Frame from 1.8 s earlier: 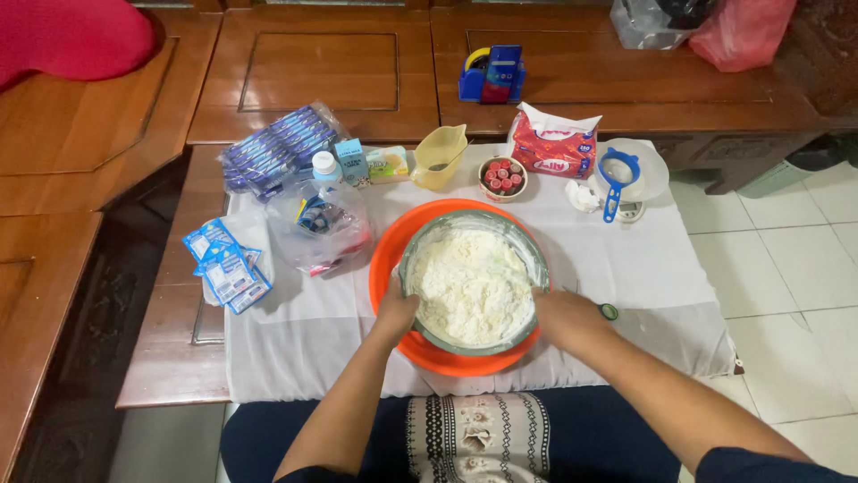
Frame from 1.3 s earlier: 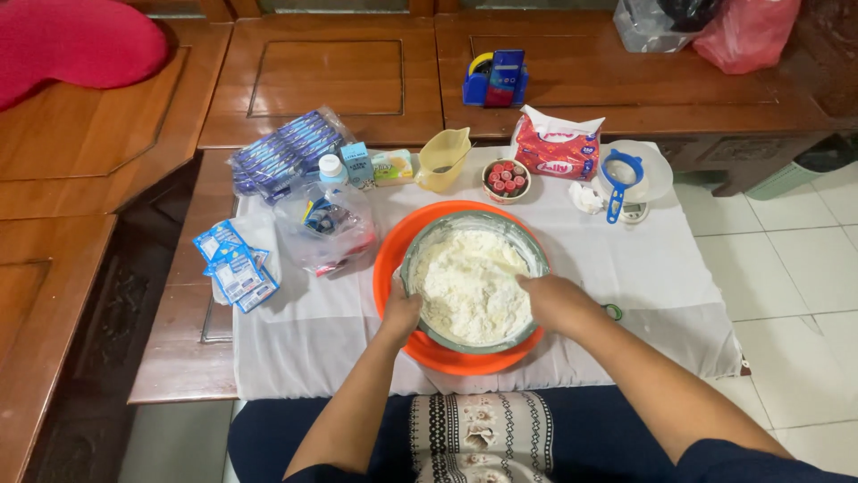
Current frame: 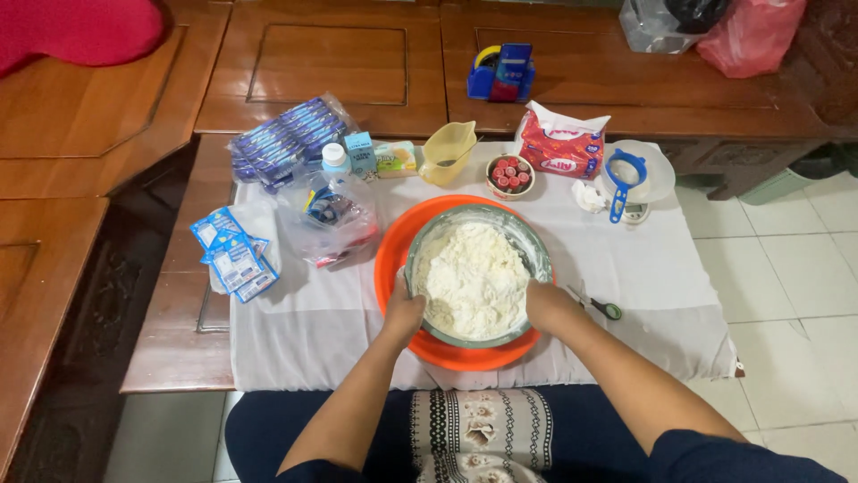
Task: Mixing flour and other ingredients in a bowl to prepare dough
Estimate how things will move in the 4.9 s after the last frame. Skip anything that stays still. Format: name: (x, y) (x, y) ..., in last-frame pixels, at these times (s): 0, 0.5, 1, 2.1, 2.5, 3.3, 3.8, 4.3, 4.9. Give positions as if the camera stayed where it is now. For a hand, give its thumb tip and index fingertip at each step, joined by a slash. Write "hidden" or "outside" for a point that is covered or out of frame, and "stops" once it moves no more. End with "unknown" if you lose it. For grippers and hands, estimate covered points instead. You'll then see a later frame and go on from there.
green-handled spatula: hidden (508, 281) (498, 293) (496, 295) (507, 289) (525, 278) (514, 272) hidden hidden
right hand: (535, 304)/(535, 292) (522, 305)/(510, 284) (498, 300)/(504, 296) (522, 328)/(512, 305) (530, 279)/(516, 275) (532, 298)/(533, 294) (544, 296)/(533, 286) (524, 296)/(510, 280) (544, 307)/(543, 298)

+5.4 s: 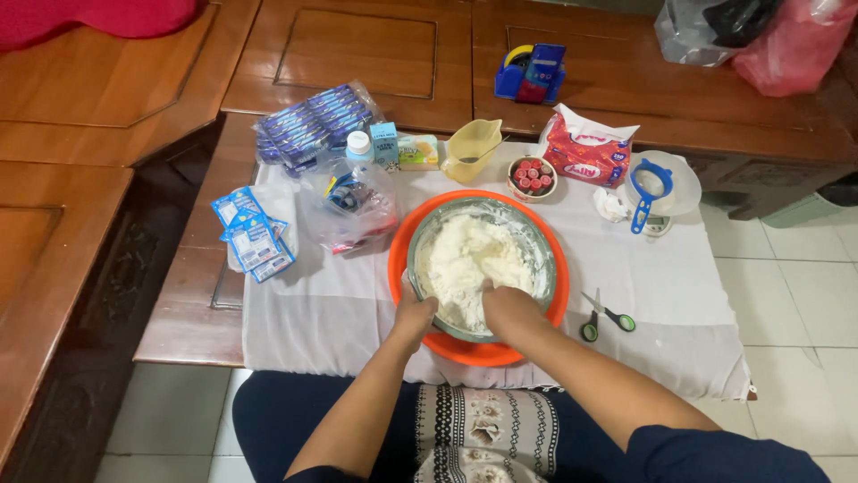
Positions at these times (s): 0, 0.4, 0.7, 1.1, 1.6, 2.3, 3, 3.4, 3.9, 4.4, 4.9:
green-handled spatula: hidden (515, 278) (521, 304) (518, 284) (535, 288) (516, 284) (525, 271) (526, 287) (524, 293) (523, 299) (521, 306)
right hand: (495, 291)/(498, 292) (544, 303)/(532, 290) (542, 335)/(528, 314) (542, 302)/(528, 302) (529, 266)/(536, 262) (543, 303)/(529, 291) (543, 297)/(535, 294) (549, 309)/(537, 294) (550, 270)/(559, 291) (539, 293)/(524, 279) (545, 347)/(538, 318)

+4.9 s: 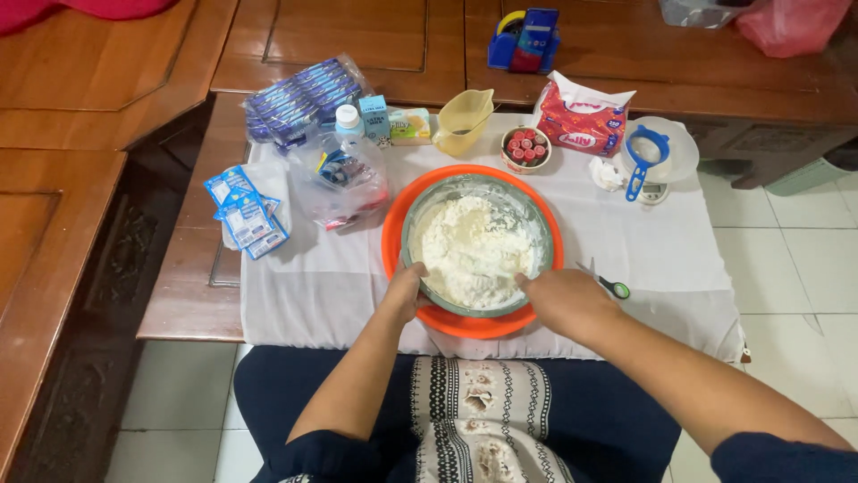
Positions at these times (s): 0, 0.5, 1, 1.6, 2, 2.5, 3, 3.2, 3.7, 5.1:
green-handled spatula: (511, 274) (528, 239) (524, 235) (520, 230) (518, 239) (515, 251) (519, 244) (527, 223) (520, 258) (532, 243)
left hand: (426, 266)/(408, 248) (454, 290)/(418, 282) (426, 271)/(400, 240) (424, 268)/(396, 243) (425, 276)/(400, 243) (427, 270)/(397, 249) (421, 272)/(399, 246) (422, 272)/(399, 248) (421, 271)/(397, 246) (437, 279)/(404, 266)
right hand: (535, 313)/(529, 286) (552, 259)/(536, 254) (525, 244)/(529, 254) (536, 245)/(534, 242) (522, 278)/(521, 282) (543, 279)/(535, 267) (541, 255)/(544, 262) (558, 238)/(553, 237) (555, 281)/(549, 271) (558, 265)/(550, 257)

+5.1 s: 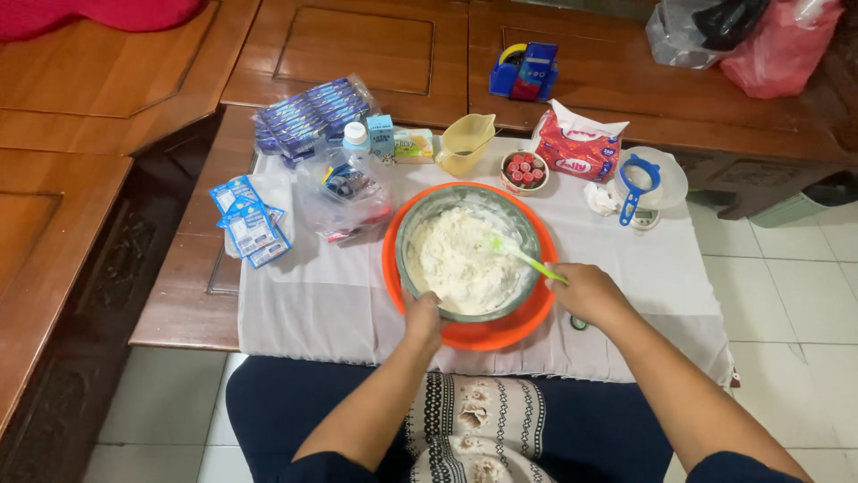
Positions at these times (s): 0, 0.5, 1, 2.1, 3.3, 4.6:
metal mixing bowl with flour dough: (468, 254) (469, 255) (473, 258) (474, 263) (475, 262) (459, 273)
green-handled spatula: (534, 263) (534, 260) hidden hidden hidden (509, 266)
left hand: (438, 295)/(405, 281) (422, 274)/(398, 251) (426, 282)/(399, 254) (423, 282)/(404, 258) (434, 292)/(412, 273) (420, 313)/(397, 288)
right hand: (558, 285)/(550, 277) (546, 281)/(549, 275) (525, 283)/(515, 269) (542, 285)/(538, 289) (523, 274)/(507, 265) (531, 284)/(517, 275)

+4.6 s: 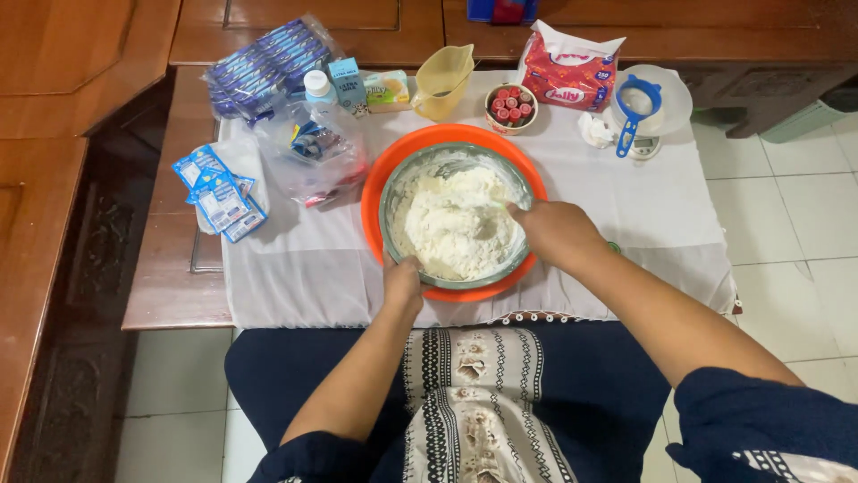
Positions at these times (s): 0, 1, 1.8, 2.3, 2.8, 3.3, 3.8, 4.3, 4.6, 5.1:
metal mixing bowl with flour dough: (456, 216) (462, 193) stops
green-handled spatula: (507, 205) (529, 204) stops
yellow plastic measuring cup: (442, 82) (442, 82) (493, 190) (463, 234) (460, 232) (408, 215) (452, 231) (388, 218) (362, 219) (436, 231)
metal spoon: hidden (456, 67) (504, 192) (487, 222) (495, 218) (519, 213) (469, 221) (484, 207) (471, 202) (459, 217)
left hand: (418, 261)/(392, 237) (426, 84)/(421, 95) (451, 227)/(446, 203) (438, 274)/(440, 259) (433, 269)/(431, 251) (390, 254)/(386, 236) (425, 267)/(423, 255) (373, 256)/(364, 242) (346, 257)/(344, 246) (413, 264)/(412, 249)
right hand: (531, 223)/(516, 214) (488, 243)/(499, 237) (537, 205)/(556, 169) (525, 231)/(515, 225) (556, 219)/(545, 217) (547, 234)/(538, 225) (504, 219)/(493, 219) (535, 200)/(524, 199) (505, 222)/(494, 217) (493, 207)/(481, 211)

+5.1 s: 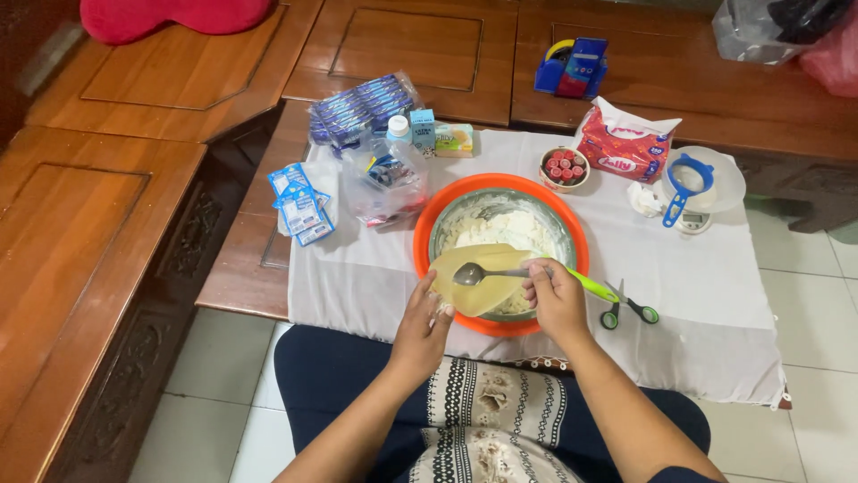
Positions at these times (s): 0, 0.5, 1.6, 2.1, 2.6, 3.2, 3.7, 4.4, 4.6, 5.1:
metal mixing bowl with flour dough: (503, 244) (503, 244) (503, 244) (503, 244) (503, 244) (506, 257) stops
green-handled spatula: (583, 280) (583, 280) (583, 280) (583, 280) (600, 188) (549, 202) (510, 233) (485, 227) (501, 249) hidden
yellow plastic measuring cup: (479, 278) (434, 260) (472, 260) (517, 125) (511, 132) (500, 135) stops
metal spoon: (501, 272) (519, 240) (523, 251) (525, 139) (520, 127) (511, 125) stops
left hand: (452, 307)/(453, 293) (416, 294)/(409, 286) (441, 290)/(443, 277) (481, 152)/(484, 147) (486, 150)/(481, 149) (448, 246)/(436, 236) (446, 249)/(441, 235) (443, 246)/(437, 234) (444, 248)/(439, 237) (450, 283)/(451, 291)
right hand: (536, 266)/(524, 267) (571, 233)/(558, 232) (560, 252)/(549, 250) (602, 279)/(606, 260) (587, 298)/(603, 306) (573, 274)/(573, 275) (562, 289)/(563, 281) (575, 323)/(562, 314) (545, 318)/(540, 299) (588, 271)/(587, 265)

